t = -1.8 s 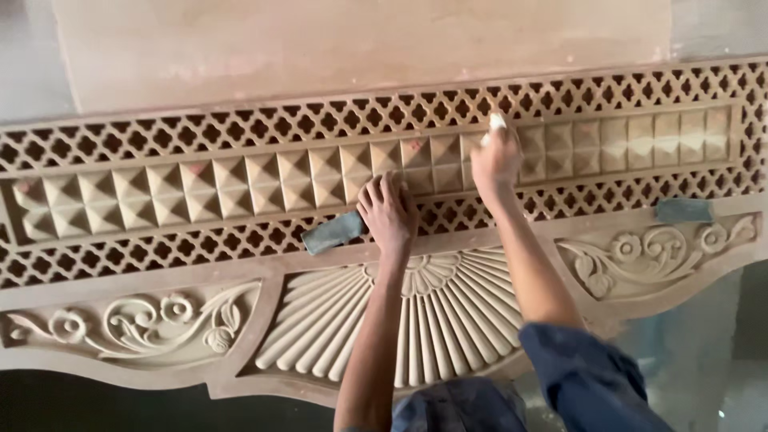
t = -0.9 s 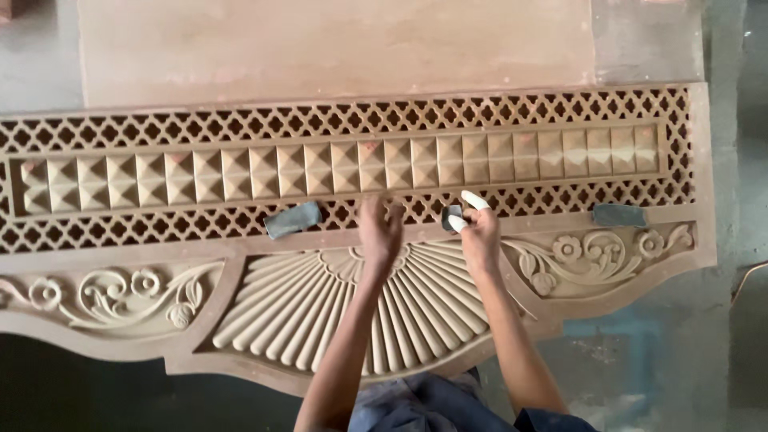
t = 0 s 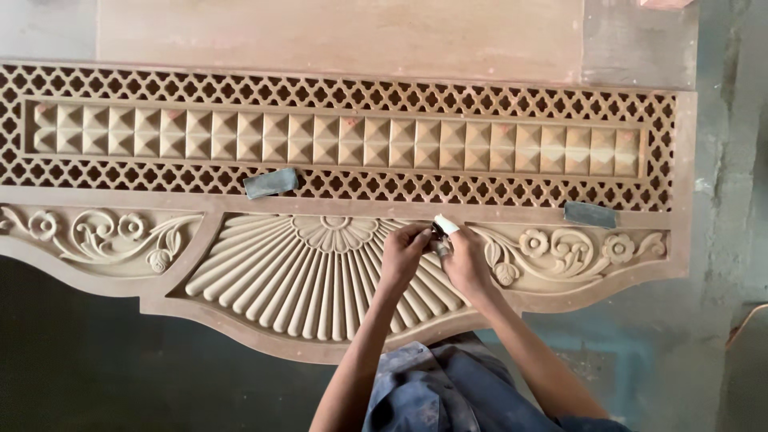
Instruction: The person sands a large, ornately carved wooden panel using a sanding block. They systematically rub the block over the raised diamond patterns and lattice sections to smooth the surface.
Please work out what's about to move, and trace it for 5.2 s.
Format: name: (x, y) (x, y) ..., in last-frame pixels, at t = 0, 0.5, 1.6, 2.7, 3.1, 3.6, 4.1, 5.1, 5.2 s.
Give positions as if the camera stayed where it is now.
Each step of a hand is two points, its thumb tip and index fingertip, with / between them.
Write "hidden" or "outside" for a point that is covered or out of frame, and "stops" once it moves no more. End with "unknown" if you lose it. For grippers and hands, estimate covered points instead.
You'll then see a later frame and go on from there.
small folded grey sandpaper piece: (437, 238) (437, 205) (425, 177) hidden hidden hidden hidden hidden hidden
left hand: (430, 231)/(437, 227) (427, 198)/(432, 193) (400, 184)/(373, 174) (398, 172)/(376, 165) (394, 170)/(371, 161) stops
right hand: (442, 244)/(441, 220) (448, 203)/(444, 192) (428, 172)/(432, 161) (442, 172)/(435, 186) (433, 176)/(439, 181) (424, 169)/(432, 178) (457, 166)/(462, 177) stops

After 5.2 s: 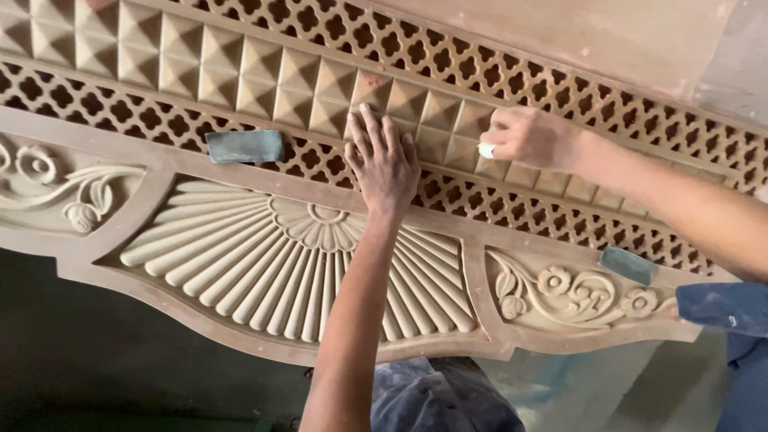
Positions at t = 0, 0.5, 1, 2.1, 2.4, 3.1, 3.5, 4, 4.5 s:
small folded grey sandpaper piece: hidden hidden hidden (489, 135) (483, 184) (485, 216) (490, 198) (484, 153) (504, 145)
right hand: (483, 150)/(489, 160) (483, 158)/(485, 168) (495, 164)/(493, 152) (490, 136)/(491, 126) (488, 181)/(500, 166) (480, 212)/(489, 194) (493, 202)/(495, 190) (485, 156)/(489, 149) (505, 144)/(509, 131)

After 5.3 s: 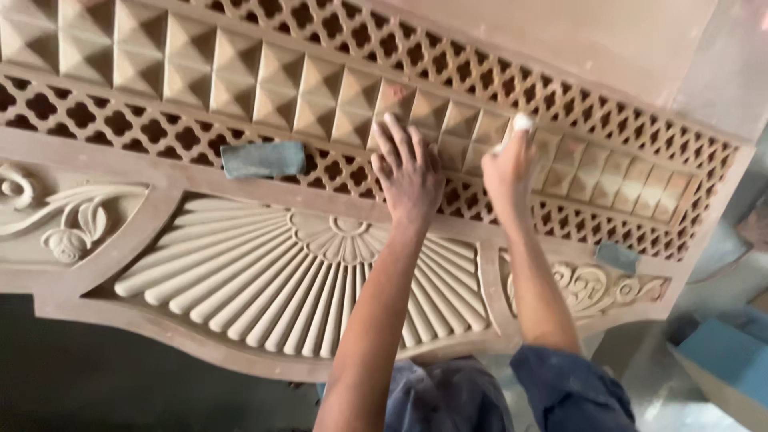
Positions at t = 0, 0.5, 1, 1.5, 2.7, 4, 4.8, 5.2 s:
small folded grey sandpaper piece: hidden hidden hidden (532, 141) (523, 189) (489, 155) (472, 153) (468, 158)
left hand: (431, 147)/(408, 124) (431, 147)/(406, 124) (428, 144)/(404, 121) (425, 143)/(400, 120) (410, 136)/(381, 113) (495, 147)/(480, 162) (472, 156)/(464, 155) (472, 164)/(469, 156)
right hand: (501, 142)/(522, 114) (508, 138)/(532, 105) (499, 160)/(515, 132) (532, 145)/(533, 124) (513, 194)/(523, 167) (551, 156)/(562, 147) (539, 160)/(553, 147) (537, 164)/(552, 145)

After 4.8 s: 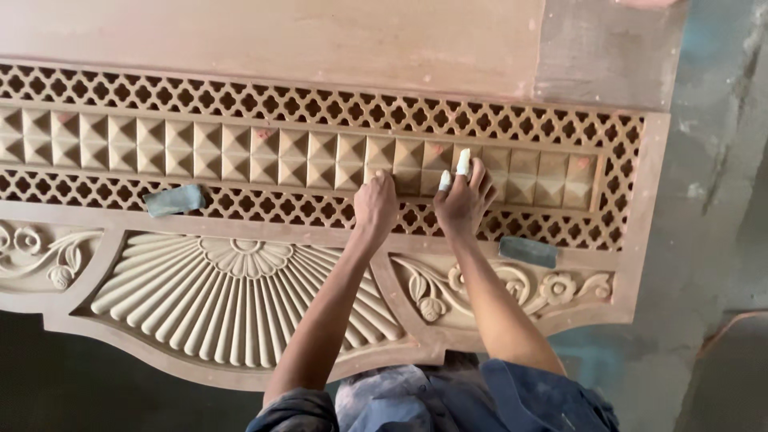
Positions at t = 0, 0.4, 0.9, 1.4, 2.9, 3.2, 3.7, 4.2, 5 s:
small folded grey sandpaper piece: (388, 175) (383, 180) (377, 186) hidden (390, 153) (390, 155) hidden hidden hidden
left hand: (388, 178)/(382, 179) (384, 185)/(380, 178) (381, 188)/(376, 184) (378, 184)/(376, 179) (389, 147)/(384, 153) (392, 147)/(388, 144) (390, 155)/(388, 141) (392, 156)/(388, 134) (416, 195)/(414, 188)
right hand: (448, 171)/(463, 158) (441, 175)/(458, 156) (437, 180)/(447, 179) (437, 180)/(445, 186) (440, 179)/(449, 163) (441, 175)/(454, 157) (440, 178)/(453, 168) (443, 175)/(455, 165) (439, 177)/(457, 156)

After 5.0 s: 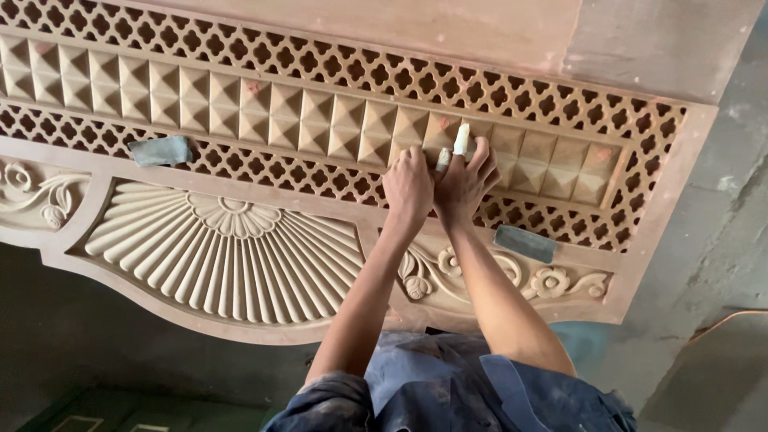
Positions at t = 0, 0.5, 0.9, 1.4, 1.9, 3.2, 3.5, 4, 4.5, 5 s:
small folded grey sandpaper piece: hidden (421, 155) (412, 157) (415, 147) (417, 137) (426, 128) (429, 125) (430, 117) (432, 120) (381, 173)
left hand: (419, 165)/(417, 158) (423, 167)/(417, 156) (419, 178)/(405, 170) (419, 159)/(410, 157) (413, 160)/(410, 155) (425, 133)/(422, 123) (426, 135)/(424, 123) (429, 132)/(424, 123) (423, 137)/(422, 133) (384, 178)/(379, 186)
right hand: (446, 148)/(469, 127) (448, 153)/(461, 136) (446, 158)/(452, 151) (437, 155)/(452, 153) (441, 157)/(461, 134) (438, 155)/(464, 128) (442, 155)/(458, 140) (444, 151)/(458, 136) (440, 157)/(457, 146) (450, 154)/(464, 128)

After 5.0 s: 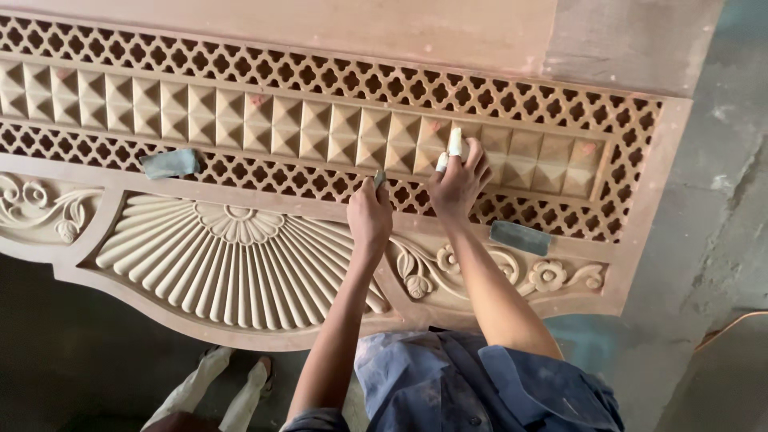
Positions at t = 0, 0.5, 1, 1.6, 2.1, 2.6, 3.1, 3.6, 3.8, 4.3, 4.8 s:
small folded grey sandpaper piece: (379, 179) (411, 154) (431, 159) (435, 149) (436, 166) (443, 133) (447, 125) (442, 146) (450, 119) (437, 145) (423, 171)
left hand: (382, 184)/(377, 191) (419, 166)/(404, 161) (429, 164)/(421, 164) (431, 178)/(429, 167) (436, 164)/(432, 164) (441, 148)/(436, 138) (443, 138)/(439, 137) (444, 147)/(438, 140) (446, 134)/(441, 131) (443, 148)/(439, 146) (427, 169)/(420, 179)
right hand: (444, 159)/(456, 134) (474, 154)/(492, 133) (465, 152)/(486, 129) (466, 153)/(481, 136) (464, 165)/(476, 147) (468, 158)/(485, 136) (462, 154)/(484, 138) (473, 154)/(485, 135) (465, 160)/(485, 141) (476, 152)/(492, 130) (491, 156)/(491, 136)

